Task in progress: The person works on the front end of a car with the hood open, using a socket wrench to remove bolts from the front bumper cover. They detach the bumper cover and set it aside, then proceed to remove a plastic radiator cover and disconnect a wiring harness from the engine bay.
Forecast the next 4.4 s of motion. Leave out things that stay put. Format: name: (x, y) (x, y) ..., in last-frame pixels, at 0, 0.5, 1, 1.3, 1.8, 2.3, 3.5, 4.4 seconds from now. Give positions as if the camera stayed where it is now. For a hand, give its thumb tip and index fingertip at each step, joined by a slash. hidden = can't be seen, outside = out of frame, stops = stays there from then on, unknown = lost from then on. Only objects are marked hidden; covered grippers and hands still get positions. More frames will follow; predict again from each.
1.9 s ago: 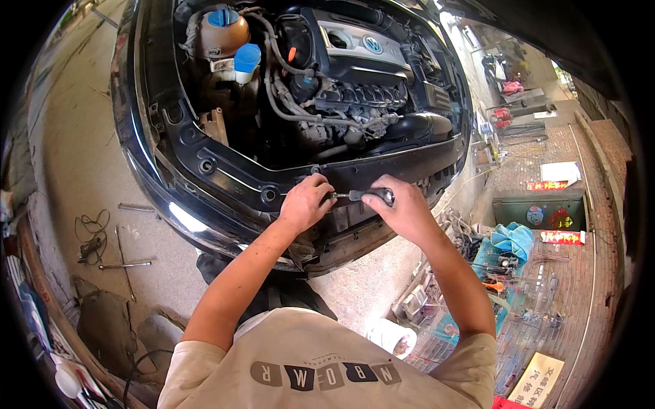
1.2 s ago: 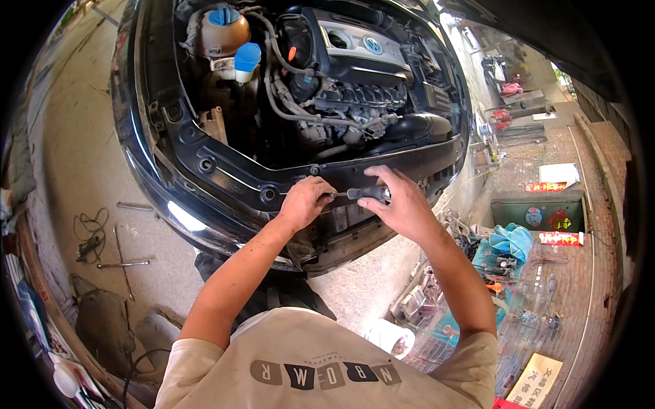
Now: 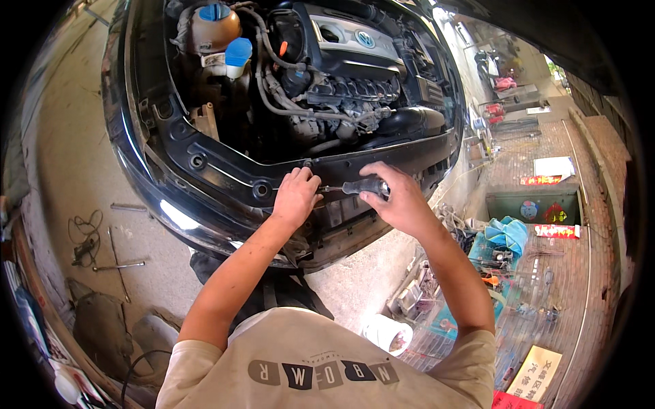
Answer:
socket wrench with gray-black handle: (354, 187) (366, 173) (349, 171) (340, 176) (338, 169) (337, 166) (341, 161) (341, 163)
left hand: (319, 197)/(317, 183) (305, 175)/(302, 165) (307, 168)/(307, 161) (309, 171)/(309, 165) (312, 172)/(309, 171) (321, 171)/(320, 166) stops
right hand: (364, 190)/(367, 177) (380, 168)/(381, 167) (359, 166)/(361, 163) (344, 183)/(351, 169) (333, 168)/(351, 164) (337, 173)/(340, 160) (337, 169)/(349, 155) (346, 163)/(355, 155)

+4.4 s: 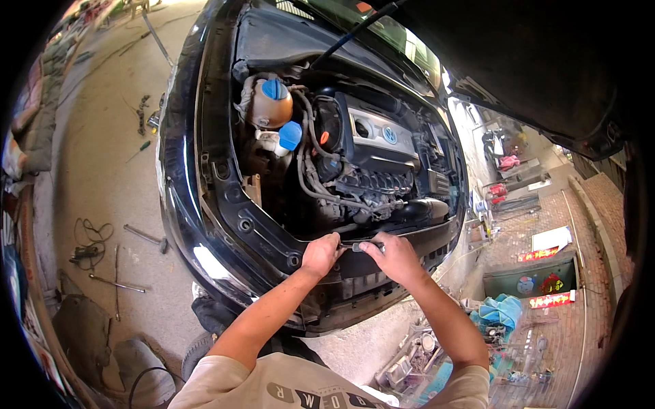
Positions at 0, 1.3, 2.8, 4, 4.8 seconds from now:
socket wrench with gray-black handle: (359, 246) (360, 243) (362, 242) (360, 244) (335, 249)
left hand: (343, 248)/(339, 242) (346, 249)/(338, 243) (343, 250)/(341, 237) (331, 250)/(329, 241) (262, 288)/(263, 305)
right hand: (365, 248)/(373, 242) (359, 246)/(371, 235) (367, 248)/(371, 237) (370, 246)/(374, 240) (348, 247)/(346, 243)

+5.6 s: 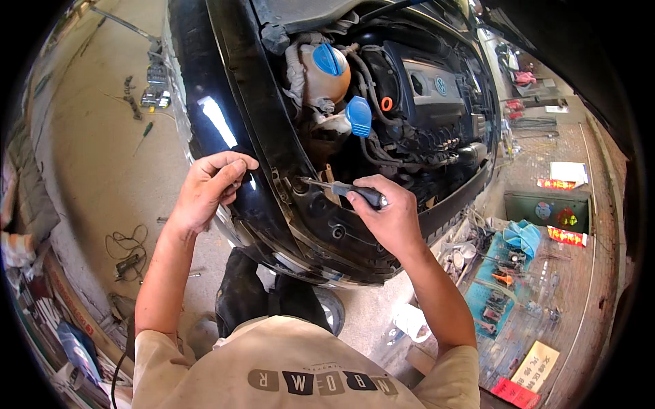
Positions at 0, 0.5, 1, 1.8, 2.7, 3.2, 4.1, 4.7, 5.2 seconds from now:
socket wrench with gray-black handle: (346, 190) (331, 181) (328, 177) (325, 165) (326, 157) (329, 161) (327, 163) (330, 157) (330, 164)
left hand: (243, 165)/(253, 170) (306, 185)/(302, 181) (306, 185)/(300, 181) (311, 181)/(304, 169) stops
right hand: (354, 196)/(359, 185) (327, 175)/(337, 163) (315, 188)/(335, 178) (324, 174)/(342, 164) (323, 165)/(338, 155) (322, 171)/(334, 156) (320, 174)/(333, 159) (328, 169)/(341, 157) (325, 173)/(335, 156)

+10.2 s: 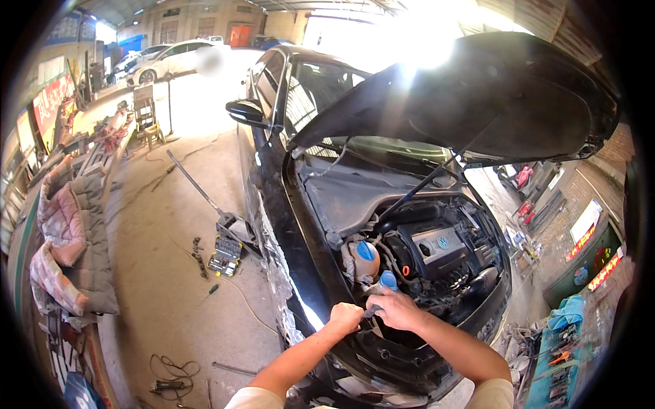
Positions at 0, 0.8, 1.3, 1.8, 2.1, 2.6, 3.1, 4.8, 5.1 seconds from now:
socket wrench with gray-black handle: (370, 311) (369, 313) (372, 311) (368, 316) (369, 313) (365, 317) (406, 333) hidden hidden
left hand: (356, 328)/(353, 320) (357, 328)/(352, 319) (357, 329)/(352, 320) (354, 329)/(351, 320) (354, 329)/(350, 320) (352, 326)/(345, 317) (366, 346)/(357, 341) (322, 166)/(317, 158) (335, 175)/(330, 171)
right hand: (370, 312)/(374, 305) (371, 311)/(377, 303) (373, 313)/(379, 306) (375, 309)/(377, 302) (373, 314)/(377, 309) (386, 319)/(378, 318) (425, 333)/(426, 325) (400, 374)/(390, 376) (402, 375)/(393, 376)

